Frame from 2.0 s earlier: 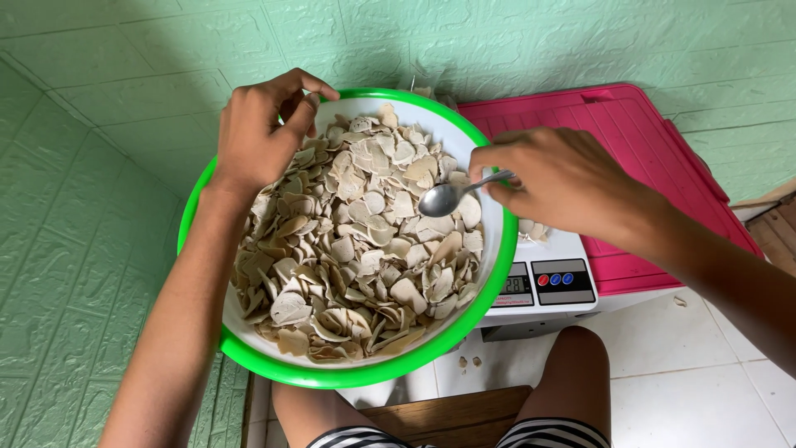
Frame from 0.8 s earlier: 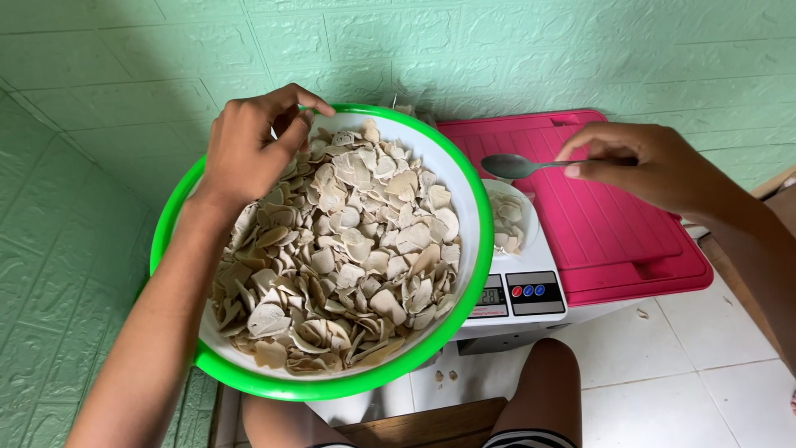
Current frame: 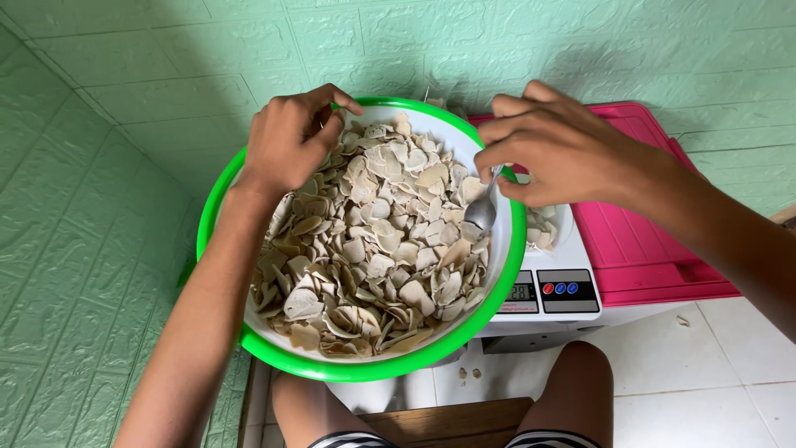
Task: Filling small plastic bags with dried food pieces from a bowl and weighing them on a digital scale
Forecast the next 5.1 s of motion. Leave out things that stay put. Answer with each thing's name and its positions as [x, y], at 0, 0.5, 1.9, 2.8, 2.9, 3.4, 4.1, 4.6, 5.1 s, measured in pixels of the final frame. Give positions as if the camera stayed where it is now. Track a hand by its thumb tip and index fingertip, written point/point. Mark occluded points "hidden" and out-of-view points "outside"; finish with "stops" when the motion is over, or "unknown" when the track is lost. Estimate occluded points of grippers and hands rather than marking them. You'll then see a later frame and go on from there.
metal spoon: [490, 192] [478, 186] [532, 169] [453, 220] [452, 218] [435, 233] [427, 218] [409, 235] [557, 155]
right hand: [501, 177]/[496, 182] [492, 178]/[491, 175] [551, 167]/[534, 162] [462, 211]/[455, 215] [458, 211]/[452, 216] [440, 225]/[437, 232] [441, 207]/[427, 213] [417, 228]/[411, 235] [588, 146]/[566, 147]

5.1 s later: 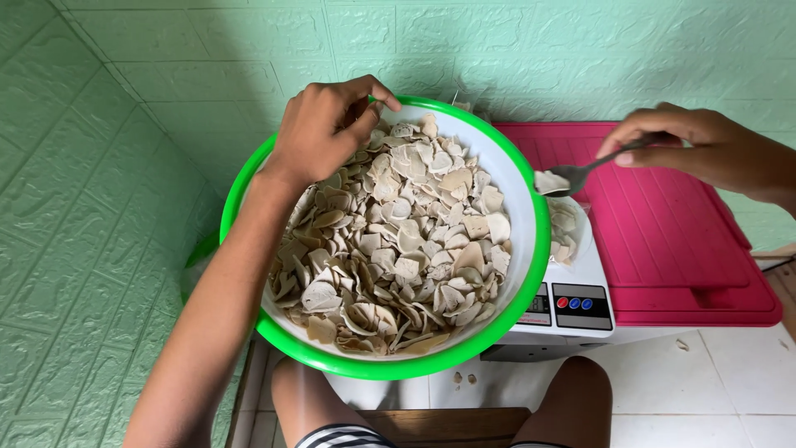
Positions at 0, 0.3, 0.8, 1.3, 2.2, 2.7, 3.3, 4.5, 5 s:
metal spoon: [591, 167] [613, 176] [600, 174] [597, 163] [584, 173] [577, 178] [577, 182] [584, 60] [494, 77]
small clear plastic bag: [562, 233] [562, 233] [562, 233] [562, 233] [562, 233] [562, 233] [575, 234] [598, 77] [519, 91]
left hand: [367, 110]/[394, 109] [369, 114]/[394, 114] [371, 112]/[398, 113] [373, 112]/[400, 112] [365, 109]/[391, 110] [369, 102]/[396, 103] [370, 102]/[397, 102] [360, 101]/[375, 96] [357, 106]/[372, 103]
right hand: [625, 160]/[600, 159] [639, 175]/[622, 168] [633, 167]/[613, 164] [632, 159]/[621, 153] [586, 154]/[590, 153] [566, 191]/[560, 192] [574, 198]/[573, 201] [598, 69]/[595, 46] [521, 81]/[518, 68]

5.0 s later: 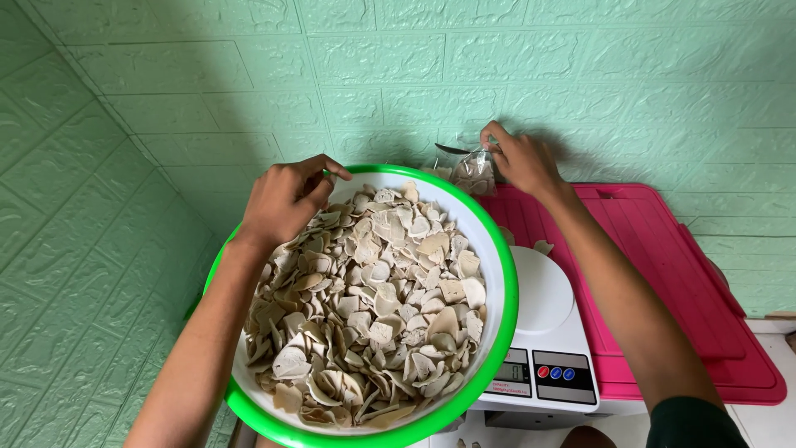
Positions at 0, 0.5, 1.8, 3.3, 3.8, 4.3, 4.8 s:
metal spoon: [468, 151] [470, 152] [328, 163] [335, 170] [295, 201] [352, 172] [368, 175]
small clear plastic bag: hidden hidden hidden [184, 263] [196, 152] [352, 189] [366, 160]
left hand: [328, 185]/[344, 180] [329, 184]/[341, 179] [160, 244]/[177, 251] [188, 278]/[176, 273] [200, 171]/[187, 177] [355, 210]/[343, 177] [368, 201]/[315, 104]
right hand: [493, 153]/[488, 143] [493, 154]/[488, 147] [341, 163]/[335, 160] [354, 163]/[343, 159] [314, 212]/[312, 203] [370, 209]/[377, 191] [395, 207]/[395, 188]

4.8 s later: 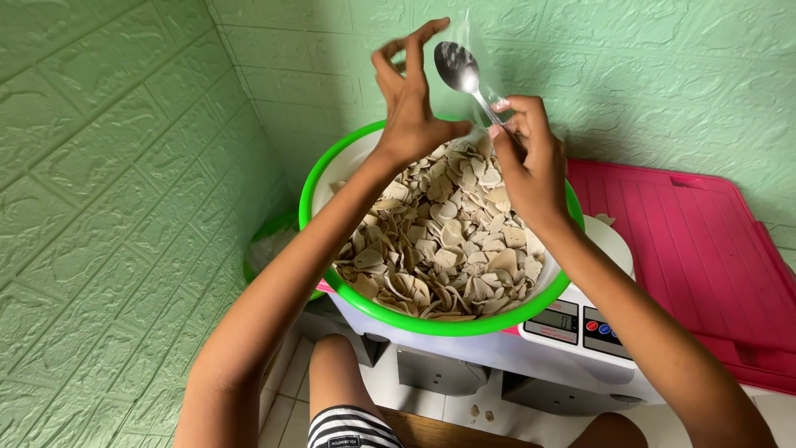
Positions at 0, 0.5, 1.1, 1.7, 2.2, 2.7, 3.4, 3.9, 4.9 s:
metal spoon: [478, 96] [450, 120] [478, 154] [478, 187] [484, 208] [505, 212] [478, 225] [482, 234] [473, 116]
small clear plastic bag: [479, 81] [423, 104] [409, 87] [414, 98] [415, 102] [416, 103] [411, 102] [411, 105] [418, 111]
left hand: [463, 128]/[441, 25] [386, 44]/[386, 46] [344, 48]/[380, 43] [358, 52]/[387, 52] [359, 58]/[389, 58] [362, 59]/[395, 58] [349, 70]/[382, 63] [351, 71]/[384, 64] [367, 77]/[399, 75]
right hand: [496, 130]/[499, 111] [494, 145]/[475, 126] [515, 159]/[492, 151] [496, 185]/[490, 186] [499, 205]/[496, 211] [505, 218]/[501, 225] [489, 223]/[486, 225] [487, 234]/[480, 236] [495, 109]/[493, 111]

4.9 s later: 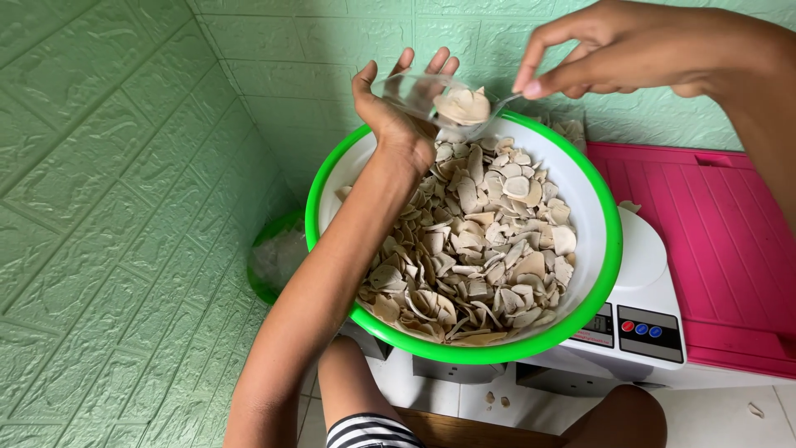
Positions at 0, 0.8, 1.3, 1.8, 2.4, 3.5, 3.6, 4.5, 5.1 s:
metal spoon: [500, 103] [535, 80] [538, 147] [506, 203] [493, 225] [487, 237] [501, 219] [567, 225] [556, 263]
small clear plastic bag: [433, 100] [427, 84] [396, 67] [407, 71] [416, 73] [414, 84] [417, 85] [406, 87] [403, 87]
left hand: [374, 64]/[409, 59] [372, 85]/[408, 73] [341, 75]/[383, 62] [350, 72]/[384, 68] [352, 72]/[387, 68] [353, 69]/[385, 59] [356, 68]/[388, 59] [356, 77]/[378, 76] [352, 75]/[374, 76]
right hand: [526, 95]/[522, 97] [581, 75]/[563, 80] [559, 145]/[557, 144] [505, 209]/[503, 217] [492, 227]/[498, 235] [495, 235]/[508, 241] [514, 218]/[521, 224] [582, 222]/[595, 202] [547, 277]/[576, 260]

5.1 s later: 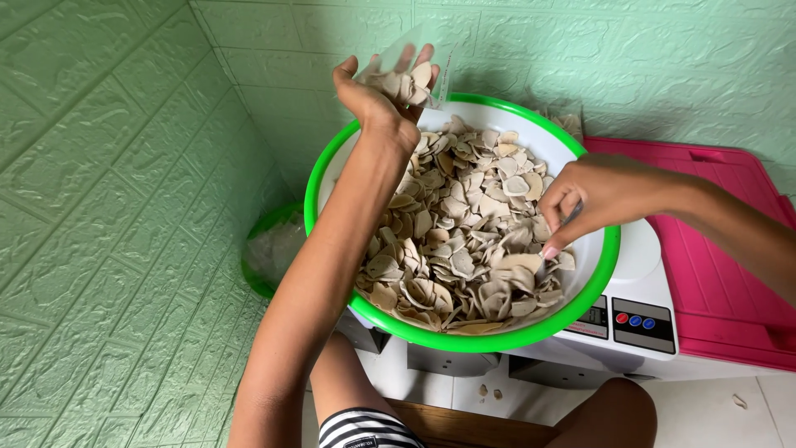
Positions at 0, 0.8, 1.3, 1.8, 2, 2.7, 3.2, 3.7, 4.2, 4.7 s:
metal spoon: [553, 245] [539, 233] [508, 49] [542, 24] [518, 39] [526, 70] [506, 66] [513, 131] [517, 174] [520, 217]
small clear plastic bag: [405, 75] [415, 76] [437, 93] [425, 73] [432, 83] [427, 88] [447, 89] [431, 77] [436, 80] [438, 78]
left hand: [356, 62]/[377, 64] [361, 63]/[385, 55] [387, 63]/[423, 64] [368, 70]/[394, 70] [378, 68]/[413, 65] [384, 74]/[426, 66] [412, 67]/[447, 73] [387, 77]/[418, 63] [393, 80]/[411, 65] [397, 71]/[407, 78]
right hand: [544, 259]/[572, 243] [543, 230]/[566, 230] [524, 52]/[550, 50] [557, 30]/[576, 30] [540, 42]/[556, 33] [552, 60]/[589, 73] [526, 56]/[553, 63] [547, 124]/[522, 120] [546, 164]/[525, 163] [526, 222]/[512, 226]

